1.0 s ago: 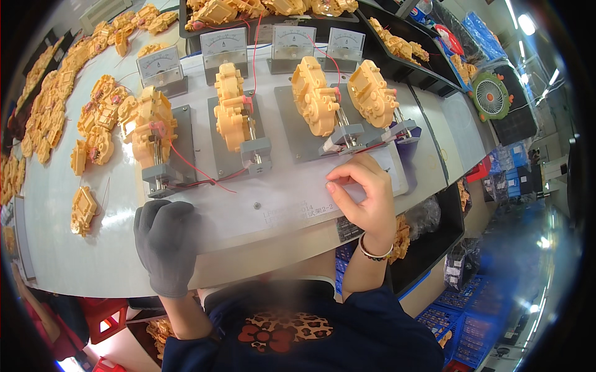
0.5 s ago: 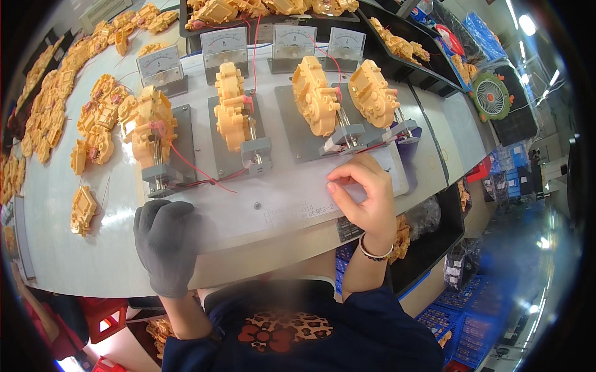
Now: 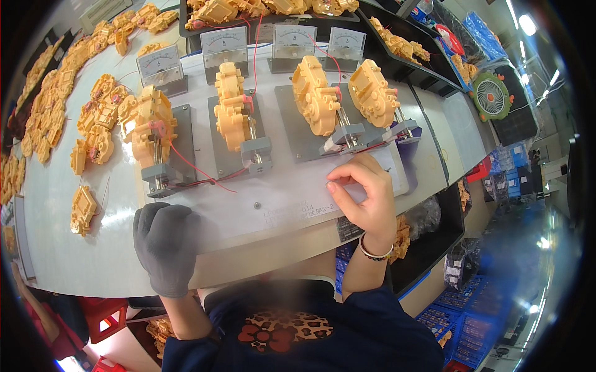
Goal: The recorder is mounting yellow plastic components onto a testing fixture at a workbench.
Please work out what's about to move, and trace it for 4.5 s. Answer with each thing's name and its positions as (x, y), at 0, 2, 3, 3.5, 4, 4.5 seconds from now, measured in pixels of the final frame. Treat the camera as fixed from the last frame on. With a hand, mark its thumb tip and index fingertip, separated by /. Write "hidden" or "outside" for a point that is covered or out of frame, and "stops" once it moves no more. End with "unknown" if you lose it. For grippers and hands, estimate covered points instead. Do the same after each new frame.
right hand: (333, 185)/(336, 179) (273, 206)/(276, 192) (271, 209)/(275, 193) (270, 208)/(273, 194) (264, 216)/(265, 207) (262, 210)/(264, 195)

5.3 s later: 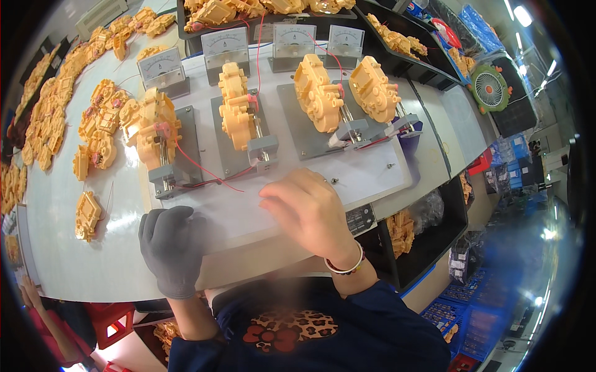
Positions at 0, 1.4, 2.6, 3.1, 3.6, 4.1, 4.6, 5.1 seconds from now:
left hand: (196, 222)/(186, 215) (191, 222)/(184, 218) (193, 225)/(185, 218) (192, 226)/(185, 220) (192, 226)/(186, 219) (189, 220)/(182, 218) (188, 221)/(182, 219) (194, 213)/(189, 199)
right hand: (268, 203)/(270, 195) (339, 185)/(343, 177) (381, 170)/(389, 166) (391, 167)/(392, 166) (391, 166)/(393, 162) (389, 164)/(390, 160) (390, 165)/(388, 162) (322, 213)/(339, 181)

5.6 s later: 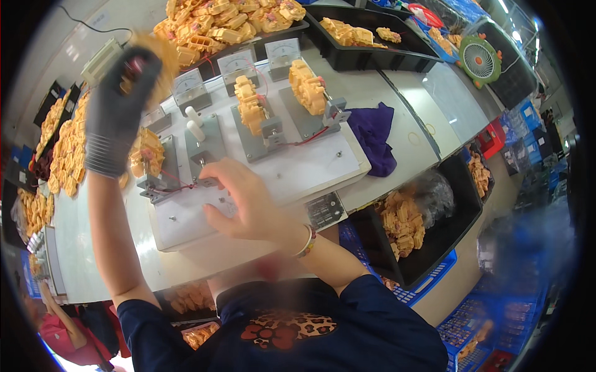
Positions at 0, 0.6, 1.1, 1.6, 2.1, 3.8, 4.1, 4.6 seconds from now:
yellow plastic gearbox: (146, 153) (146, 153) (146, 153) (146, 153) (146, 153) outside (441, 213) hidden
yellow plastic gearbox: (154, 67) (333, 66) (198, 24) (195, 368) hidden hidden hidden hidden
yellow plastic gearbox: (249, 105) (249, 105) (249, 105) (249, 105) (249, 105) outside (420, 222) hidden
yellow plastic gearbox: (306, 87) (313, 95) (222, 20) outside hidden hidden hidden hidden
left hand: (157, 56)/(155, 58) (301, 87)/(317, 77) (193, 36)/(197, 2) (201, 369)/(199, 363) (120, 339)/(112, 342) (283, 52)/(298, 15) (432, 221)/(427, 194) (299, 305)/(293, 297)
right hand: (210, 207)/(203, 177) (320, 136)/(334, 113) (329, 142)/(347, 109) (379, 132)/(393, 106) (309, 189)/(313, 164) (258, 171)/(267, 146) (252, 175)/(265, 143) (288, 169)/(310, 121)

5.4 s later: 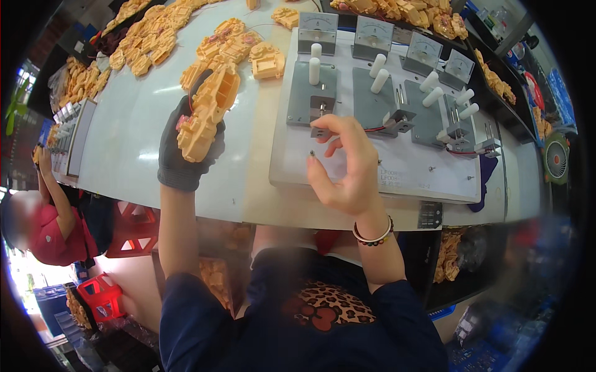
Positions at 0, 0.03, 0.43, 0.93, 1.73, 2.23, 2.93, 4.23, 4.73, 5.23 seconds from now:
yellow plastic gearbox: (209, 112) (210, 110) (300, 47) (312, 65) stops
yellow plastic gearbox: (191, 76) (191, 76) (191, 76) (191, 76) (191, 76) (193, 74) (174, 89) (332, 100) (373, 61) (382, 78)
left hand: (178, 104)/(209, 91) (179, 102)/(212, 87) (308, 15)/(309, 14) (291, 50)/(283, 32) (229, 84)/(216, 68) (220, 91)/(196, 78) (166, 87)/(161, 96) (285, 113)/(264, 54) (386, 29)/(365, 23) outside
right hand: (313, 156)/(318, 120) (313, 160)/(315, 123) (313, 168)/(314, 127) (350, 167)/(364, 131) (423, 169)/(430, 163) (470, 179)/(475, 174) (466, 188)/(473, 176) (380, 162)/(390, 137) (375, 168)/(388, 135) (431, 194)/(452, 161)

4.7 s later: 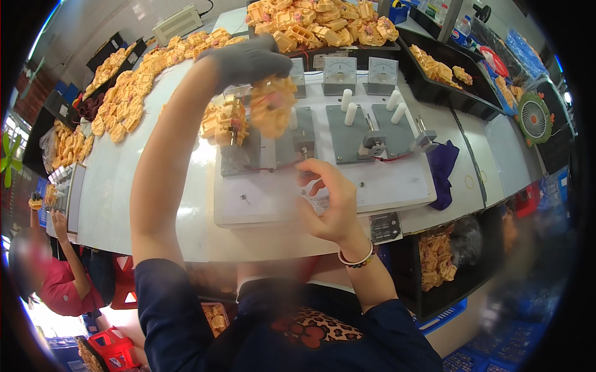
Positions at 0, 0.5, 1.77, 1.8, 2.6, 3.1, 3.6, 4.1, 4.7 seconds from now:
yellow plastic gearbox: (273, 104) (291, 113) stops
yellow plastic gearbox: (179, 134) (179, 134) (335, 68) (336, 71) (353, 111) stops
yellow plastic gearbox: (210, 122) (210, 122) (210, 122) (210, 122) (210, 122) (210, 122) (210, 120) (175, 125) (261, 139)
left hand: (284, 69)/(272, 68) (216, 61)/(209, 61) (321, 63)/(342, 58) (326, 64)/(346, 61) (195, 109)/(200, 107) (218, 149)/(217, 117) (214, 133)/(207, 110) (166, 117)/(178, 110) (243, 170)/(237, 110)
right hand: (300, 198)/(301, 166) (362, 208)/(380, 170) (368, 180)/(376, 158) (368, 180)/(376, 158) (367, 174)/(395, 134) (371, 174)/(393, 139) (381, 174)/(404, 142) (407, 191)/(428, 164) (419, 168)/(433, 158)

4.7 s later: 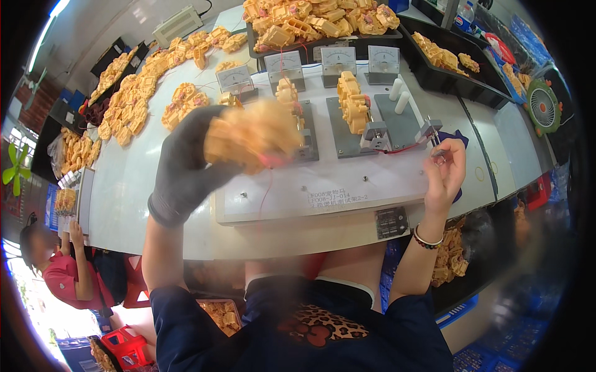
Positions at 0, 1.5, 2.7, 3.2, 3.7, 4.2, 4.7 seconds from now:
yellow plastic gearbox: (253, 136) (392, 101) (405, 100) stops
bunch of yellow plastic gearboxes: (184, 104) (184, 104) (182, 103) (197, 120) (195, 149) stops
yellow plastic gearbox: (228, 67) (228, 67) (228, 67) (228, 67) (238, 72) (191, 112) (191, 112)
left hand: (236, 169)/(229, 108) (403, 80)/(392, 84) (188, 114)/(176, 102) (219, 112)/(215, 100) (246, 77)/(243, 65) (168, 142)/(170, 124) (246, 189)/(241, 187)
right hand: (425, 160)/(439, 149) (415, 166)/(427, 142) (392, 232)/(396, 226) (386, 226)/(392, 235) (387, 227)/(393, 233) (385, 225)/(388, 226) (311, 191)/(316, 181)

